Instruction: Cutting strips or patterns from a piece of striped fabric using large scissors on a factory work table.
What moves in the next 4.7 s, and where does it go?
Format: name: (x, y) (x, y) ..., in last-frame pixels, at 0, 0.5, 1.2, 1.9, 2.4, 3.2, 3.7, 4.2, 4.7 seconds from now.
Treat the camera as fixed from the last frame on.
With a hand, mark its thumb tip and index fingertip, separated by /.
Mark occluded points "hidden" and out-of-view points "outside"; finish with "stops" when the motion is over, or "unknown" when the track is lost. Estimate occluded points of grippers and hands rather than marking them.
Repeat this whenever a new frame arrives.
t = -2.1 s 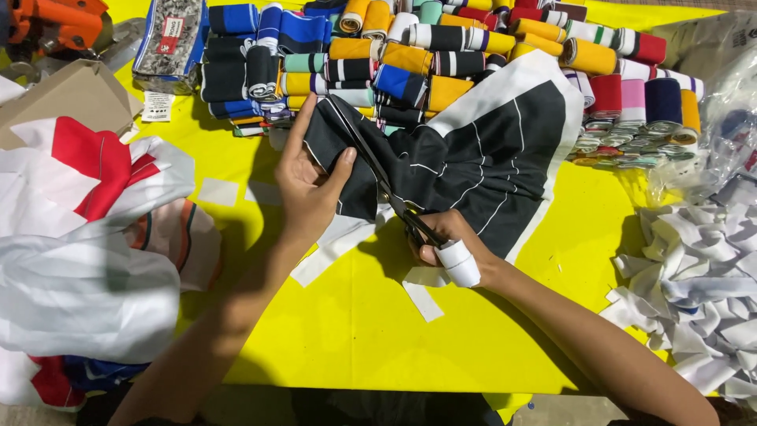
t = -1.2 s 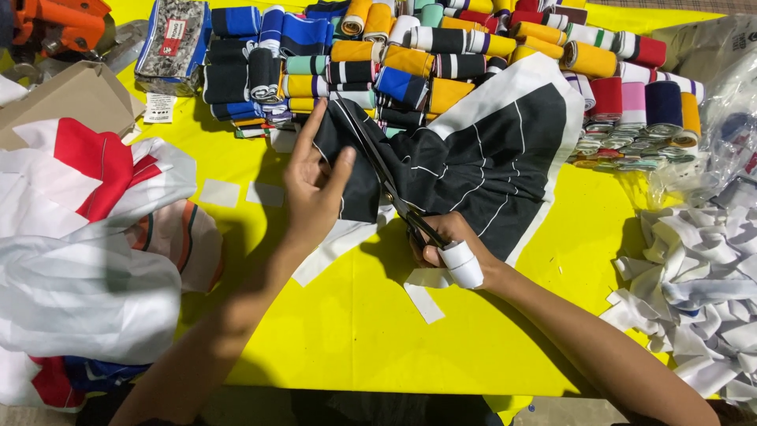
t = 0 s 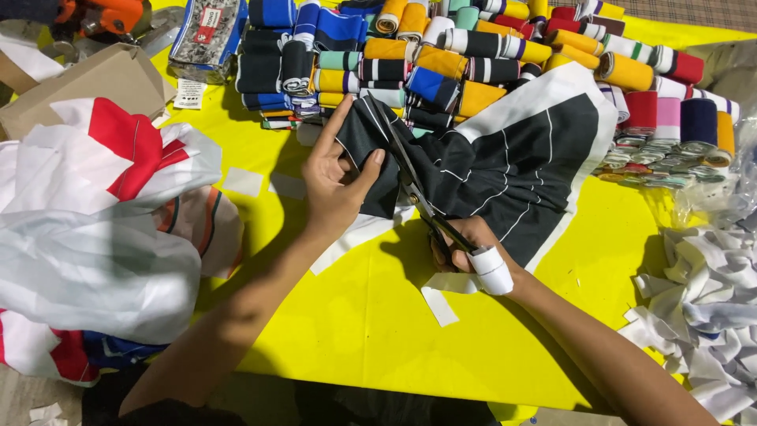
left hand: (379, 154)/(343, 96) (380, 152)/(346, 92) (376, 155)/(345, 99) (381, 158)/(341, 92) (387, 160)/(340, 90) (391, 161)/(344, 87) (392, 163)/(345, 88) (395, 168)/(347, 91) (368, 144)/(333, 93)

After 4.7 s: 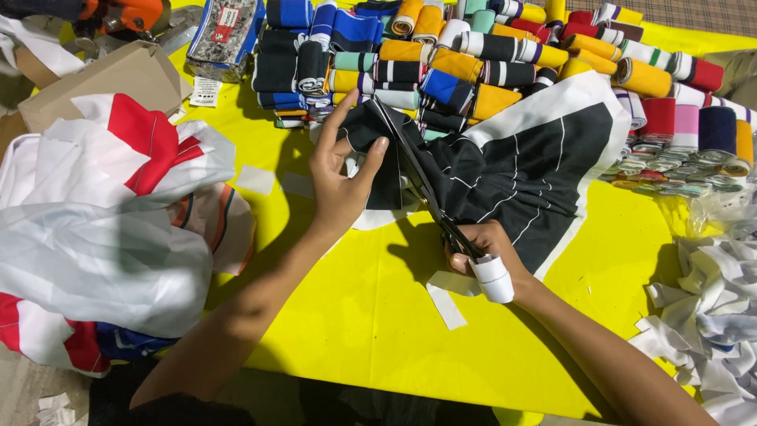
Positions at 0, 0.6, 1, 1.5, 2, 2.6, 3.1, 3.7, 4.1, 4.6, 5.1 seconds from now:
left hand: (379, 146)/(346, 94) (400, 157)/(361, 90) (401, 160)/(360, 93) (371, 140)/(360, 106) (387, 144)/(358, 96) (395, 153)/(366, 98) (400, 154)/(365, 93) (401, 157)/(366, 94) (403, 159)/(367, 93) stops

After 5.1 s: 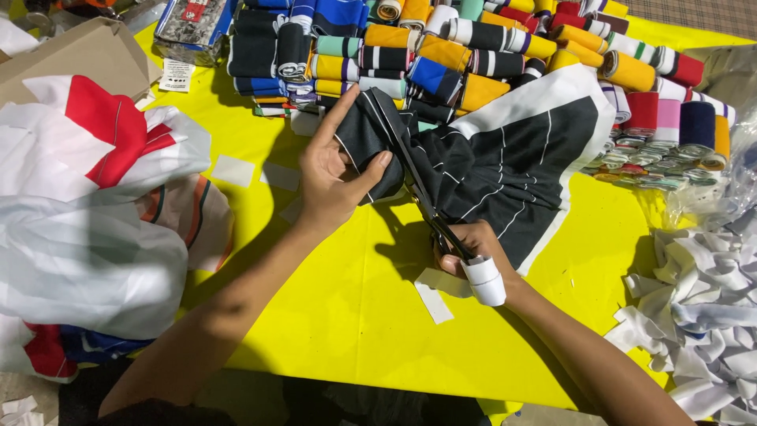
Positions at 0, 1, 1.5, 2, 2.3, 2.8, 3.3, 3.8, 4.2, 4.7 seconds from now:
large black scissors with white-wrapped handle: (427, 208) (427, 207) (429, 205) (427, 205) (426, 207) (426, 200) (441, 196) (460, 210) (449, 209) (459, 214)
black striped fabric with white border: (485, 164) (483, 164) (485, 164) (485, 163) (484, 165) (491, 165) (479, 151) (505, 164) stops
left hand: (390, 157)/(351, 82) (394, 162)/(349, 81) (400, 169)/(353, 88) (399, 169)/(347, 89) (375, 146)/(343, 87) (377, 134)/(357, 87) (383, 127)/(364, 87) (412, 144)/(399, 100) (411, 141)/(392, 92) (427, 152)/(405, 95)
right hand: (432, 250)/(445, 267) (434, 253)/(441, 270) (448, 256)/(447, 269) (431, 248)/(451, 265) (433, 253)/(449, 269) (432, 244)/(446, 264) (445, 243)/(461, 267) (466, 255)/(469, 278) (454, 258)/(458, 272) (483, 264)/(469, 274)

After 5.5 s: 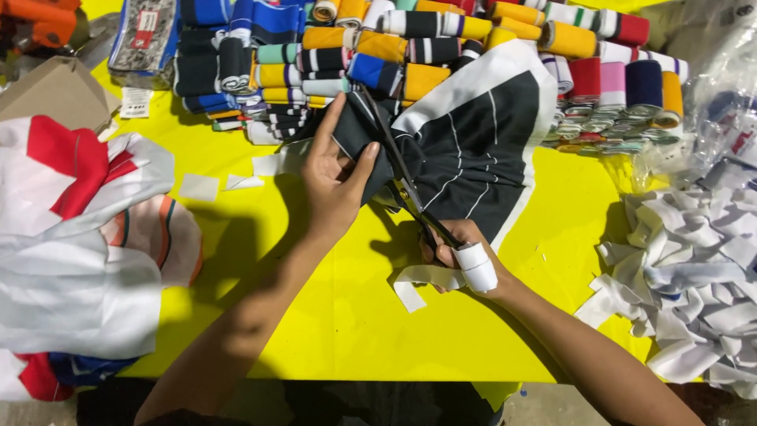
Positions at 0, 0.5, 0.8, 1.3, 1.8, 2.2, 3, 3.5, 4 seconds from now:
left hand: (371, 147)/(336, 93) (371, 146)/(330, 92) (372, 146)/(327, 89) (377, 150)/(329, 87) (373, 152)/(334, 86) (377, 152)/(338, 85) (376, 158)/(335, 87) (379, 159)/(340, 90) (383, 164)/(336, 91)

